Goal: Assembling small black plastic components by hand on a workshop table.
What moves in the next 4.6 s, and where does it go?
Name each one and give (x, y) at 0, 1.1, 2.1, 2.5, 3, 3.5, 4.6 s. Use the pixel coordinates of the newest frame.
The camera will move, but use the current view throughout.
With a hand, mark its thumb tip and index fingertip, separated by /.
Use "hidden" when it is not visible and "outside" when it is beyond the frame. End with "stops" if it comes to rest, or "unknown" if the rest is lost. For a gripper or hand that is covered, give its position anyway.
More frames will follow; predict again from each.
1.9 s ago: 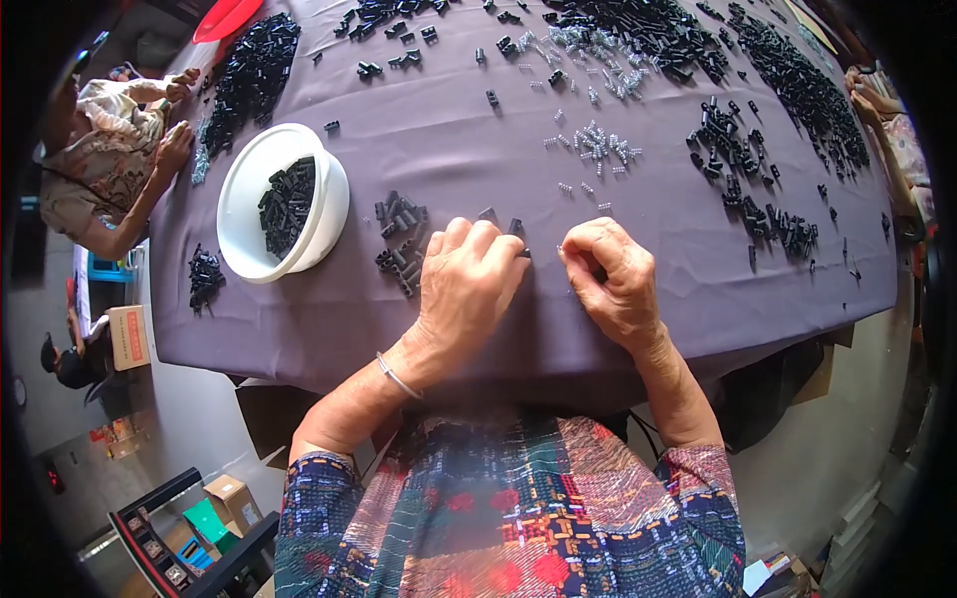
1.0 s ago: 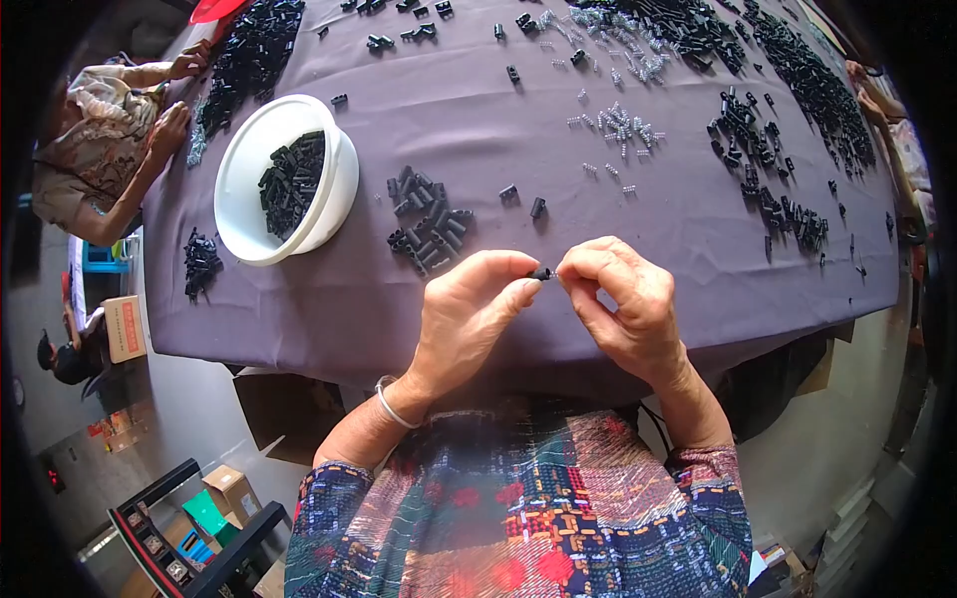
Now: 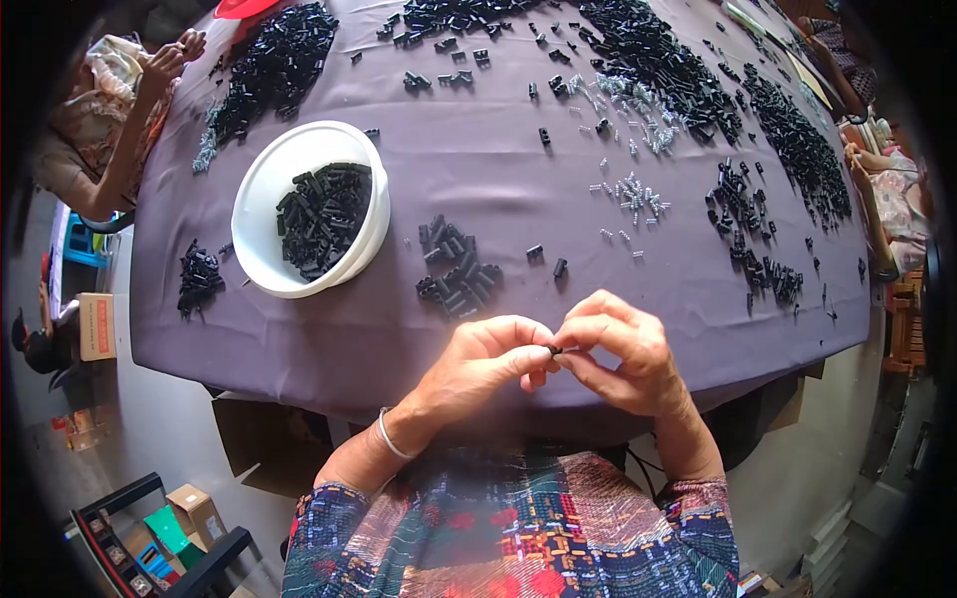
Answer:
black plastic insert: (534, 253) (563, 326) (566, 345) (562, 345) (557, 340) (559, 337) hidden
left hand: (542, 352)/(552, 347) (541, 343)/(549, 337) (551, 359)/(545, 343) (546, 360)/(543, 346) (545, 352)/(542, 339) (540, 339)/(551, 338) (565, 359)/(565, 360)
right hand: (567, 349)/(563, 333) (577, 331)/(577, 318) (578, 348)/(581, 341) (579, 351)/(579, 344) (571, 348)/(571, 337) (557, 357)/(562, 323) (561, 370)/(574, 336)

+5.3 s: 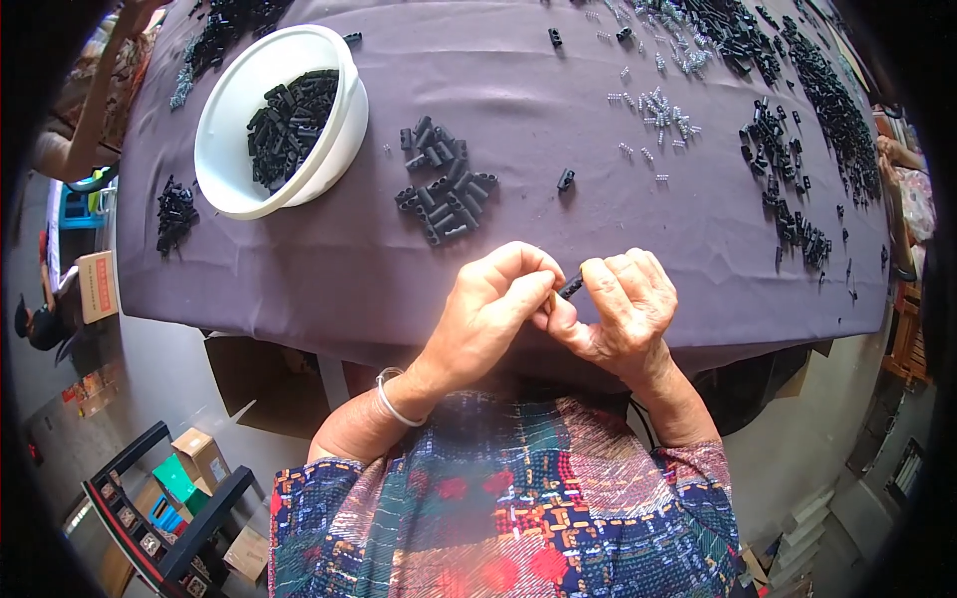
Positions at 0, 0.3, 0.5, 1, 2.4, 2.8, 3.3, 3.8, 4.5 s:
black plastic sleeve: (565, 181) (565, 181) (565, 181) (567, 180) (552, 247) (558, 253) (548, 244) (558, 253) (564, 280)
small metal spring: hidden hidden hidden hidden (652, 188) (571, 254) hidden hidden hidden
left hand: (547, 273)/(559, 283) (549, 277)/(557, 288) (537, 297)/(541, 294) (277, 127)/(260, 124) (534, 250)/(541, 244) (546, 261)/(548, 247) (540, 254)/(550, 242) (548, 263)/(559, 255) (555, 294)/(564, 281)
right hand: (558, 290)/(587, 275) (549, 283)/(580, 279) (567, 298)/(576, 264) (580, 186)/(575, 174) (655, 200)/(660, 194) (587, 263)/(587, 253) (563, 279)/(558, 239) (615, 84)/(604, 59) outside

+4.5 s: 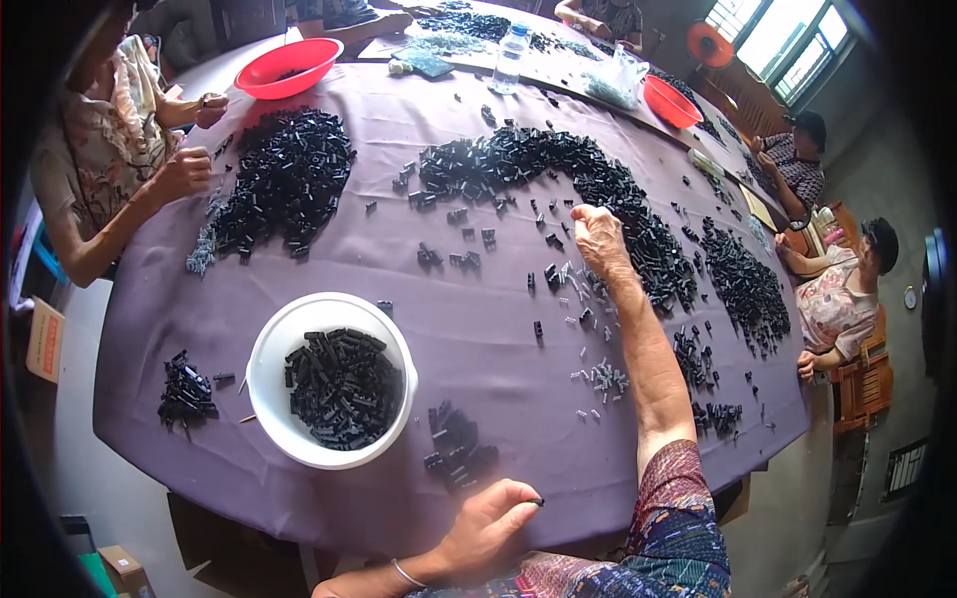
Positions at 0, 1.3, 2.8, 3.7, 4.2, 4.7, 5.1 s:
handful of black plastic parts: hidden (490, 203) hidden (546, 434) stops
black plastic insert: hidden hidden hidden hidden (539, 389) (556, 467) (553, 490)
left hand: (531, 510)/(536, 500) (538, 516)/(543, 508) (531, 498)/(533, 489) (528, 501)/(528, 491) (532, 504)/(530, 494) (524, 491)/(526, 480) (532, 499)/(532, 485)
right hand: (577, 221)/(570, 212) (466, 208)/(480, 209) (503, 409)/(501, 399) (555, 456)/(552, 448) (545, 389)/(544, 380) (560, 469)/(563, 457) (554, 495)/(563, 485)

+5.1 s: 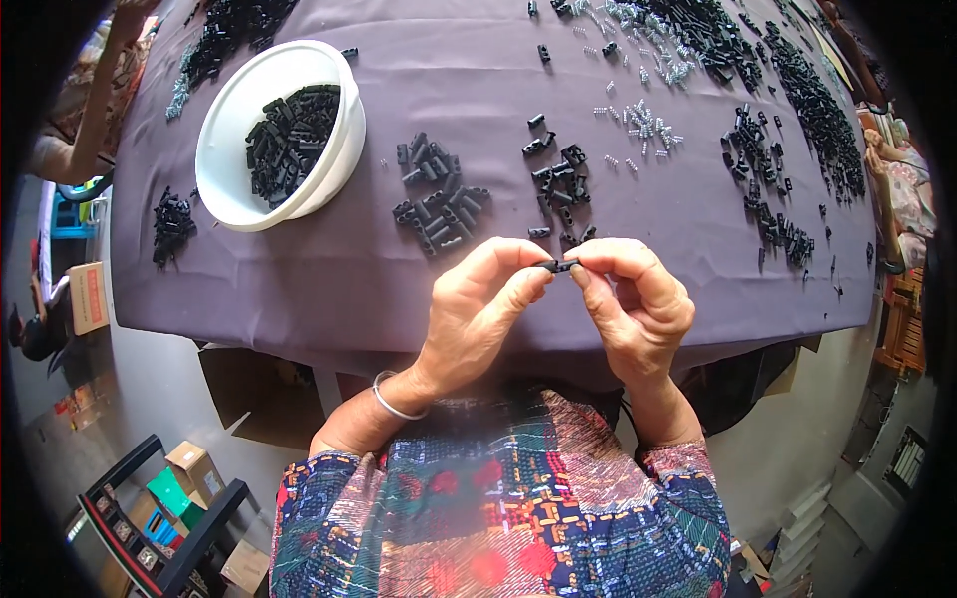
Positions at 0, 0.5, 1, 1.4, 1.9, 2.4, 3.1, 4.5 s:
black plastic sleeve: (549, 266) (547, 266) (541, 260) (539, 254) (551, 263) (563, 267) (559, 257) (560, 285)
black plastic insert: (567, 265) (560, 264) (551, 257) (544, 252) (556, 258) hidden hidden hidden
left hand: (539, 276)/(541, 259) (541, 278)/(538, 263) (538, 271)/(535, 255) (529, 263)/(529, 249) (527, 256)/(546, 262) (548, 269)/(558, 266) (545, 261)/(554, 260) (551, 294)/(554, 288)
right hand: (570, 275)/(580, 259) (565, 271)/(576, 260) (553, 268)/(566, 255) (544, 273)/(551, 251) (549, 282)/(563, 245) (547, 283)/(565, 248) (543, 282)/(563, 241) (551, 297)/(566, 274)

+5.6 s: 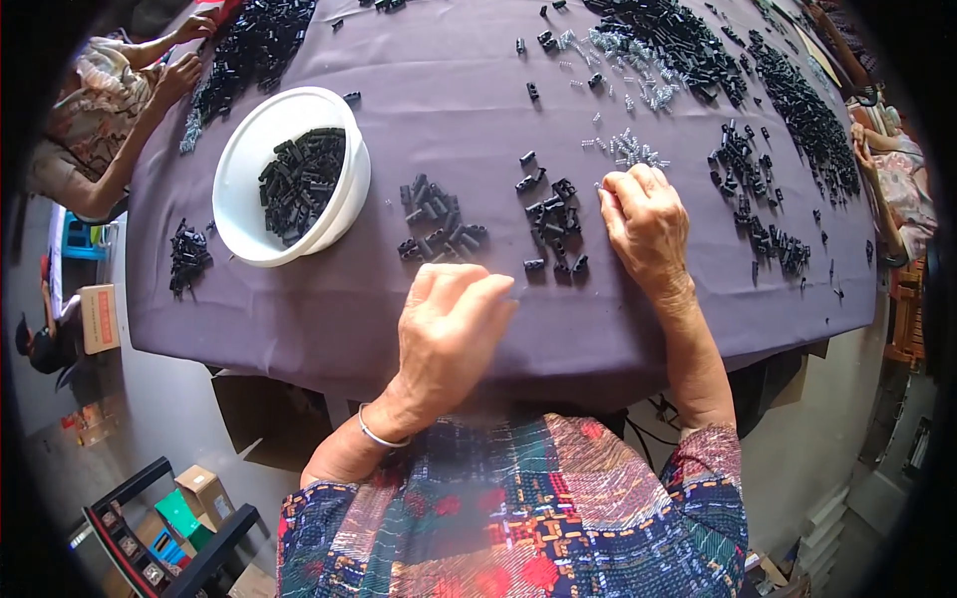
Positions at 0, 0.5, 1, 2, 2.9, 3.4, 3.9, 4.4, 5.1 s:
small metal spring: (598, 185) (593, 210) (584, 250) hidden hidden hidden hidden hidden hidden
black plastic sleeve: (534, 265) (533, 267) (516, 295) (534, 312) (530, 315) (528, 308) (534, 301) (539, 310) (537, 312)
left hand: (497, 303)/(504, 280) (522, 279)/(531, 260) (504, 290)/(513, 275) (518, 310)/(526, 299) (523, 320)/(531, 315) (517, 310)/(526, 306) (524, 310)/(533, 300) (530, 318)/(535, 306) (530, 321)/(531, 310)
right hand: (600, 195)/(607, 190) (600, 219)/(606, 213) (594, 262)/(598, 253) (561, 326)/(556, 301) (615, 272)/(613, 254) (564, 286)/(557, 260) (564, 304)/(565, 286) (564, 318)/(568, 301) unknown

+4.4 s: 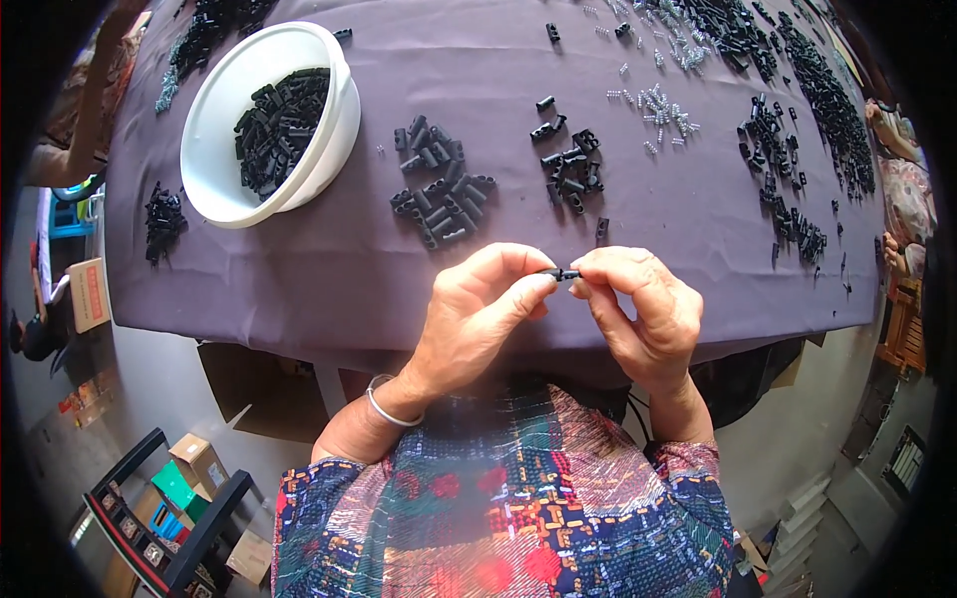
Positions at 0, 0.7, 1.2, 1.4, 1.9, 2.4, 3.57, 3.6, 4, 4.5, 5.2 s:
black plastic insert: (571, 275) (565, 275) (555, 276) (552, 271) (567, 265) hidden (578, 276) (578, 276) hidden hidden hidden
left hand: (544, 283)/(549, 269) (542, 286)/(544, 274) (541, 286)/(542, 274) (540, 280)/(543, 269) (541, 267)/(556, 263) (557, 270)/(568, 263) (545, 273)/(560, 276) (545, 272)/(560, 275) (558, 295)/(558, 287) (304, 175)/(288, 159) (468, 266)/(472, 244)

